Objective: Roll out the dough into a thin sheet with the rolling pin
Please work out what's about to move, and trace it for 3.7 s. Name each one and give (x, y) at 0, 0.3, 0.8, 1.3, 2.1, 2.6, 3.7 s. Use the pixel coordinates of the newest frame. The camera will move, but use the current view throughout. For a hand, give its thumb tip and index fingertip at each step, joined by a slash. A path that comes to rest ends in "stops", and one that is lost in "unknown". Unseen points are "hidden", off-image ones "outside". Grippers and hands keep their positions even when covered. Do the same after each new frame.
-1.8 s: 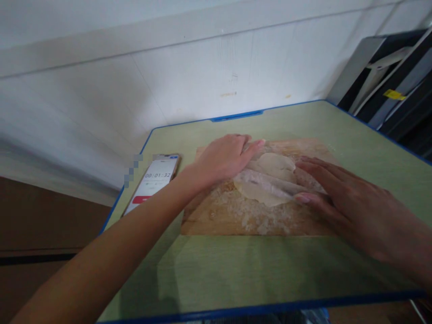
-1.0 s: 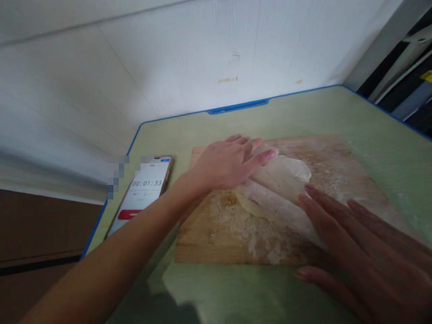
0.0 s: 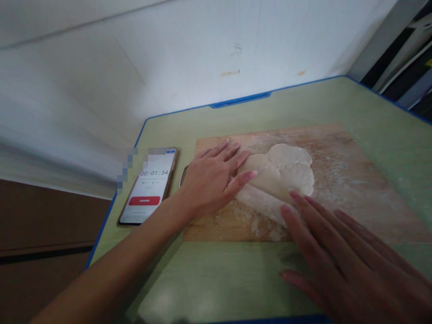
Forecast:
floured wooden rolling pin: (262, 202) (264, 206) (274, 175) (279, 168) (266, 192) (266, 207) (275, 170)
left hand: (254, 173)/(248, 153) (249, 178)/(244, 155) (256, 126)/(240, 152) (260, 112)/(242, 141) (268, 173)/(251, 147) (261, 204)/(247, 165) (240, 207)/(257, 179)
right hand: (288, 262)/(282, 214) (290, 268)/(283, 215) (303, 176)/(286, 139) (308, 159)/(285, 139) (282, 229)/(286, 173) (279, 241)/(288, 187) (303, 148)/(288, 139)

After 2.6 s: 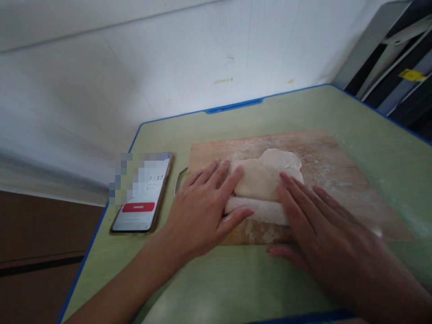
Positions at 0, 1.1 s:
floured wooden rolling pin: (259, 212) (267, 175)
left hand: (254, 208)/(241, 170) (234, 212)/(250, 184)
right hand: (271, 245)/(279, 191) (292, 154)/(279, 145)

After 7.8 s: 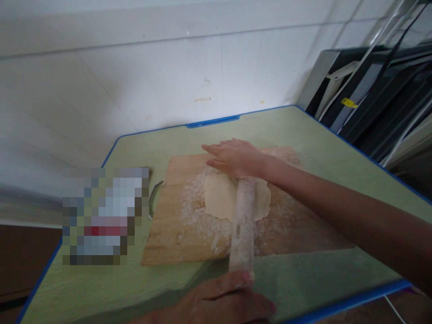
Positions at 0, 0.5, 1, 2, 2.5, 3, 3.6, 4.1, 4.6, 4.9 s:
floured wooden rolling pin: (244, 225) (252, 230) (272, 235) (250, 203) (238, 200) (244, 217) (243, 216) (248, 195) (250, 195) (251, 204)
right hand: (207, 161)/(202, 149) (236, 164)/(226, 150) (284, 181)/(268, 160) (296, 174)/(286, 170) (280, 180)/(266, 176) (289, 214)/(271, 183) (283, 222)/(271, 189) (280, 219)/(271, 186) (282, 221)/(276, 184) (279, 228)/(279, 191)

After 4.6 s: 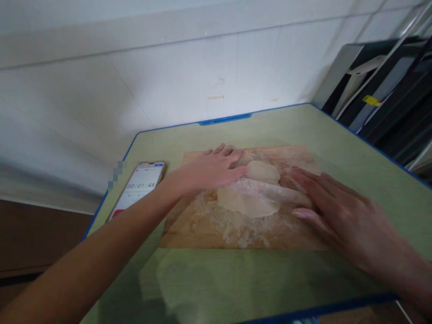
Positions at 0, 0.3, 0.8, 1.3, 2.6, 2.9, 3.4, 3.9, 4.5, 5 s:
floured wooden rolling pin: (261, 190) (262, 198) (261, 212) (260, 224) (221, 187) (216, 183) (219, 183) (235, 189) (222, 192) (210, 191)
left hand: (247, 167)/(241, 151) (243, 175)/(239, 159) (238, 205)/(235, 175) (237, 230)/(235, 192) (198, 227)/(223, 193) (189, 220)/(205, 185) (197, 231)/(215, 194) (230, 312)/(243, 246) (214, 257)/(237, 237) (205, 254)/(231, 247)
right hand: (293, 214)/(288, 180) (290, 221)/(290, 187) (296, 237)/(292, 199) (294, 242)/(294, 220) (215, 154)/(213, 153) (205, 152)/(203, 147) (219, 144)/(219, 146) (237, 150)/(235, 147) (197, 152)/(201, 144) (184, 153)/(191, 149)

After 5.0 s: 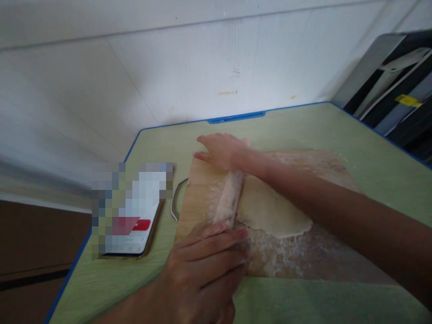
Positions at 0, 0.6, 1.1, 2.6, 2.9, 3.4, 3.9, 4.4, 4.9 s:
floured wooden rolling pin: (228, 202) (239, 201) (276, 219) (236, 197) (236, 195) (246, 198) (280, 206) (267, 184) (265, 175)
left hand: (231, 287)/(263, 279) (218, 273)/(257, 261) (232, 257)/(263, 236) (214, 271)/(249, 251) (217, 269)/(241, 252) (211, 237)/(229, 210) (239, 221)/(240, 194) (247, 165)/(240, 167) (243, 149)/(234, 162)
right hand: (195, 155)/(201, 149) (228, 157)/(225, 155) (311, 215)/(292, 177) (211, 159)/(213, 149) (213, 154)/(215, 145) (273, 179)/(275, 173) (324, 220)/(325, 201) (303, 186)/(285, 164) (292, 170)/(271, 159)

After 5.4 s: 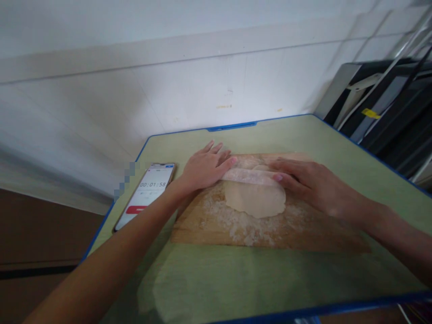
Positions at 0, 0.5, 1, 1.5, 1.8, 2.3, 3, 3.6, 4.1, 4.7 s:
floured wooden rolling pin: (251, 177) (253, 188) (252, 189) (250, 194) (243, 196) (237, 197) (247, 191) (246, 195) (239, 196) (232, 194)
left hand: (235, 159)/(228, 153) (235, 164)/(233, 159) (245, 156)/(236, 156) (241, 158)/(240, 152) (227, 161)/(236, 153) (223, 161)/(231, 152) (258, 157)/(250, 154) (246, 153)/(254, 151) (234, 156)/(253, 146) (227, 157)/(243, 152)
right hand: (273, 177)/(268, 179) (268, 216)/(273, 187) (270, 216)/(273, 192) (258, 233)/(267, 202) (253, 251)/(255, 213) (276, 257)/(245, 223) (279, 255)/(247, 224) (243, 258)/(223, 242) (228, 252)/(212, 238) (225, 254)/(209, 241)

